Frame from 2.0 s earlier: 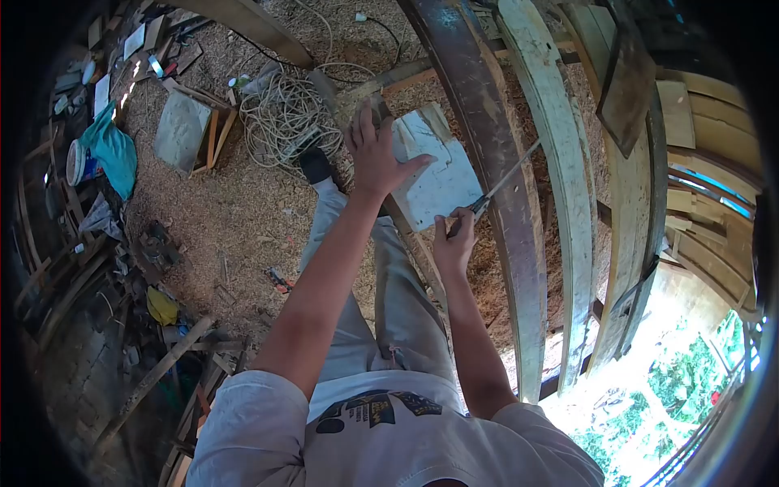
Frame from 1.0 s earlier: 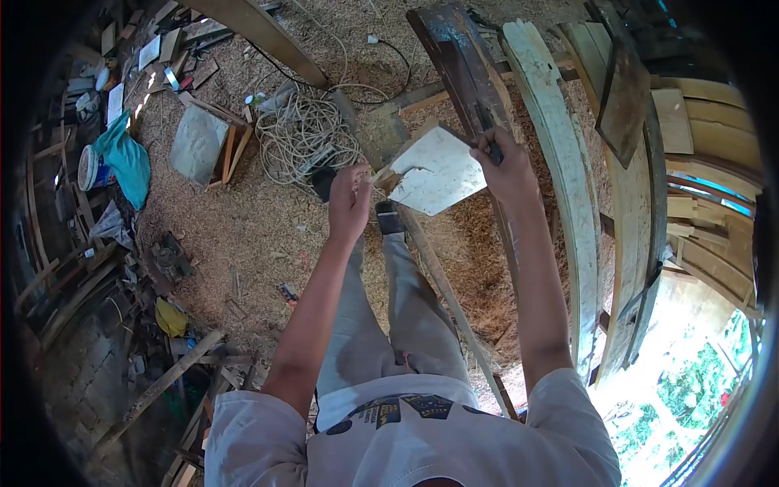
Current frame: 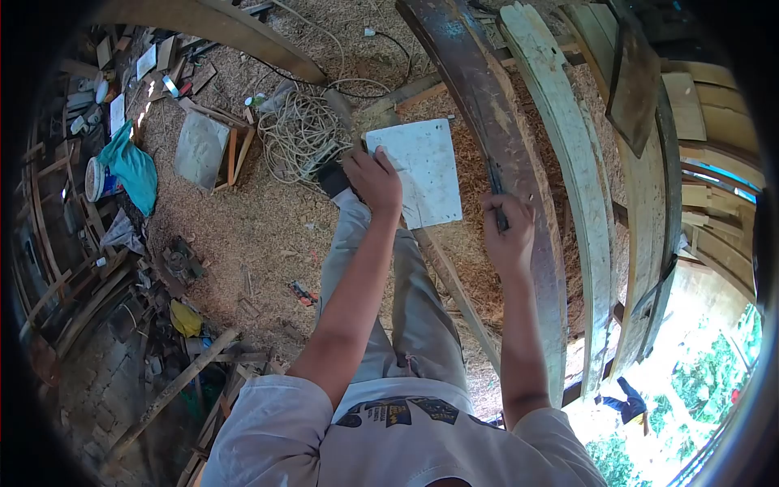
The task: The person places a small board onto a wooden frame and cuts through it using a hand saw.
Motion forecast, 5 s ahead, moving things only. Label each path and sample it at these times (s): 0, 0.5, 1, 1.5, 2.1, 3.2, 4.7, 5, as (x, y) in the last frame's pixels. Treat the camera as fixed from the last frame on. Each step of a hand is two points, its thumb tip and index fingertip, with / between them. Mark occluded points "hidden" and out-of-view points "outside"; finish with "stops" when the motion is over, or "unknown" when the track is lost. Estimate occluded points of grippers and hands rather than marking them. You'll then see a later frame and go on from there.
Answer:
small white board: (416, 172) (437, 167) (441, 162) (440, 161) (439, 156) (434, 160) (437, 161) (442, 158)
hand saw with black handle: (493, 169) (490, 185) (496, 181) (482, 179) (480, 164) (457, 90) (403, 53) (456, 36)
left hand: (378, 144)/(359, 136) (392, 141)/(374, 128) (381, 130)/(368, 129) (374, 123)/(345, 112) (366, 109)/(332, 102) (371, 114)/(340, 102) (349, 111)/(330, 118) (352, 110)/(329, 119)
right hand: (492, 206)/(488, 203) (489, 219)/(486, 216) (495, 229)/(491, 220) (488, 226)/(483, 219) (479, 213)/(472, 204) (455, 166)/(444, 150) (418, 112)/(400, 103) (509, 82)/(524, 48)

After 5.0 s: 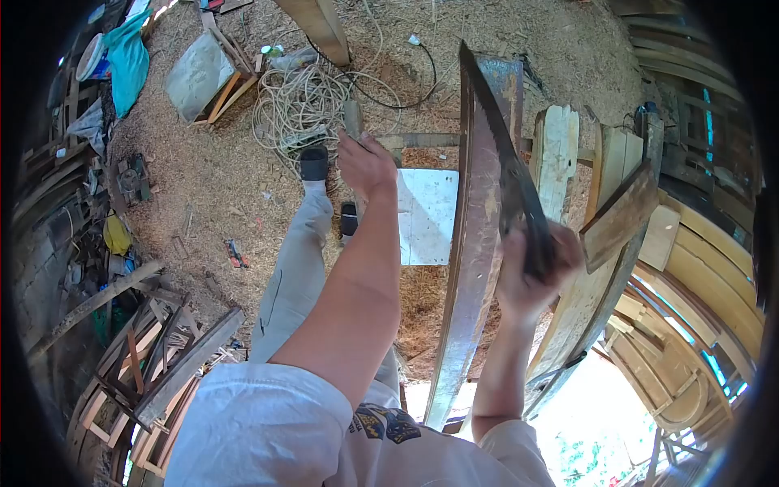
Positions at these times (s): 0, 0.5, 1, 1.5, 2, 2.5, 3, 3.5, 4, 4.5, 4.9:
hand saw with black handle: (509, 164) (485, 198) (443, 214) (427, 223) (425, 229) (430, 239) (428, 236) (427, 236) (425, 243) (425, 244) (436, 245)
left hand: (364, 132)/(338, 128) (367, 131)/(339, 128) (368, 134)/(340, 130) (367, 135)/(338, 129) (367, 140)/(337, 134) (362, 151)/(341, 147) (362, 152)/(345, 151) stops
right hand: (522, 233)/(554, 217) (534, 243)/(514, 255) (446, 268)/(439, 281) (436, 266)/(431, 286) (436, 270)/(431, 288) (439, 277)/(434, 294) (438, 272)/(435, 292) (435, 276)/(432, 293) (431, 283)/(429, 300) (430, 284)/(426, 302) (437, 290)/(437, 309)

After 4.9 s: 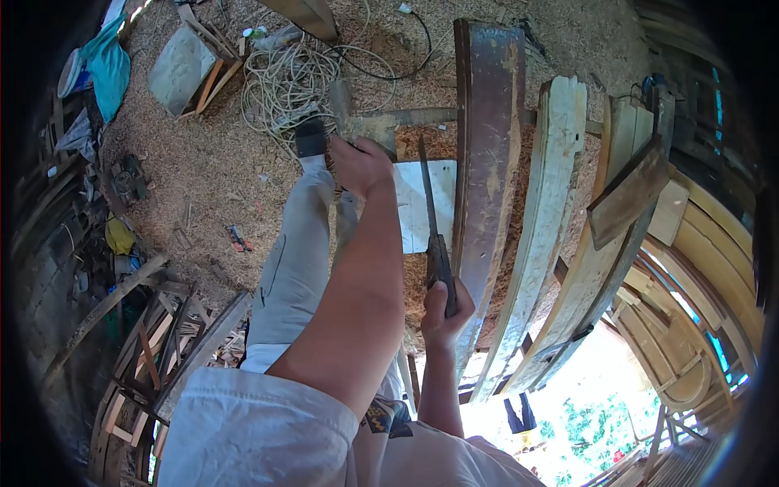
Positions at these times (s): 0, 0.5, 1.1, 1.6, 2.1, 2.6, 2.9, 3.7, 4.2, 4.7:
hand saw with black handle: (435, 231) (424, 226) (423, 223) (423, 223) (423, 227) (424, 226) (428, 225) (431, 225) (425, 222) (425, 219)
right hand: (437, 279)/(437, 298) (430, 269)/(430, 288) (428, 266)/(431, 285) (428, 266)/(430, 284) (428, 268)/(430, 287) (426, 267)/(431, 289) (427, 264)/(433, 289) (438, 271)/(436, 291) (432, 266)/(429, 283) (429, 264)/(429, 283)

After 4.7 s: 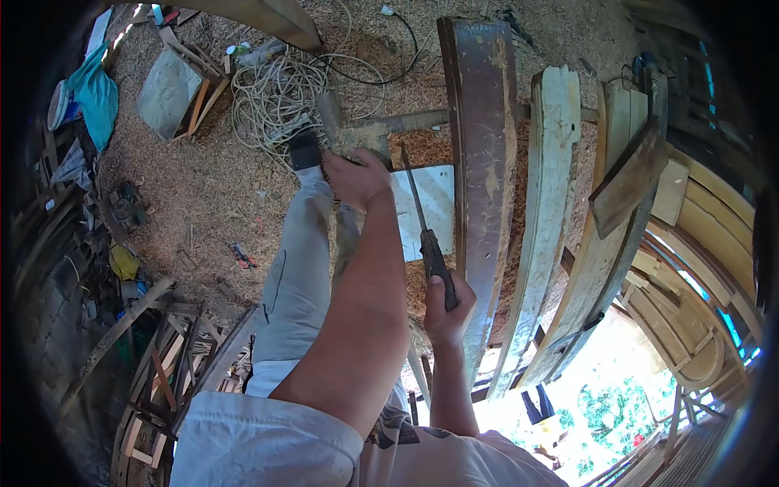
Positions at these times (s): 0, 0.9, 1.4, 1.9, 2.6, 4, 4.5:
hand saw with black handle: (425, 228) (438, 243) (429, 238) stops
right hand: (433, 273)/(435, 291) (446, 291)/(447, 307) (441, 285)/(442, 302) (438, 285)/(442, 303) stops

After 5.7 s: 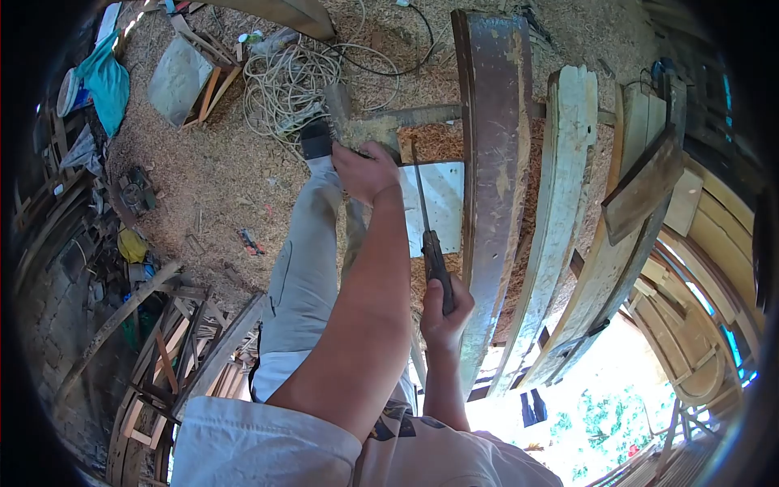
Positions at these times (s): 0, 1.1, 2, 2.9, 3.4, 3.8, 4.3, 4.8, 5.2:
hand saw with black handle: (427, 229) (430, 232) (431, 221) (434, 207) (424, 195) (427, 198) (424, 188) (433, 206) (426, 185)
right hand: (433, 278)/(438, 300) (435, 279)/(441, 300) (440, 265)/(436, 282) (452, 241)/(447, 267) (439, 218)/(436, 244) (444, 219)/(437, 245) (437, 213)/(434, 234) (445, 228)/(438, 251) (434, 205)/(431, 231)

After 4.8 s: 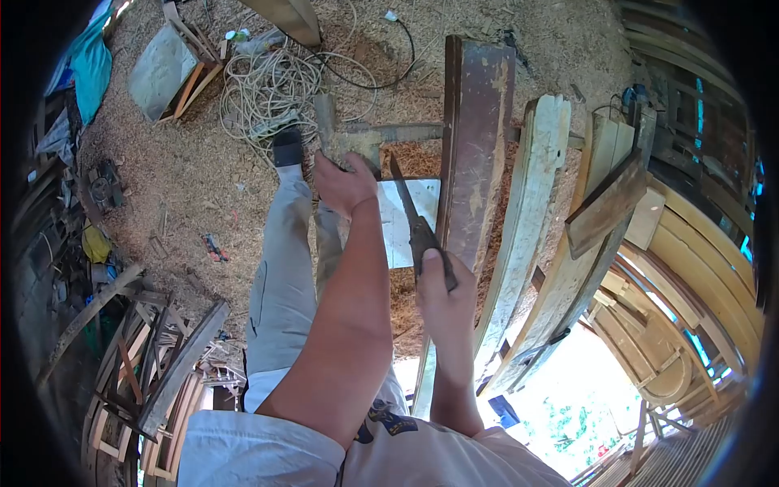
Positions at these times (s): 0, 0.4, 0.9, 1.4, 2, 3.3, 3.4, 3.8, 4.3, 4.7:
hand saw with black handle: (416, 222) (410, 202) (412, 203) (409, 191) (402, 200) (401, 196) (407, 199) (412, 206) (408, 194) (414, 199)
right hand: (428, 243)/(419, 264) (417, 220)/(412, 244) (426, 224)/(427, 228) (419, 201)/(409, 194) (416, 215)/(406, 210) (412, 225)/(402, 215) (412, 226)/(404, 217) (424, 224)/(413, 219) (414, 221)/(406, 216) (425, 215)/(418, 205)

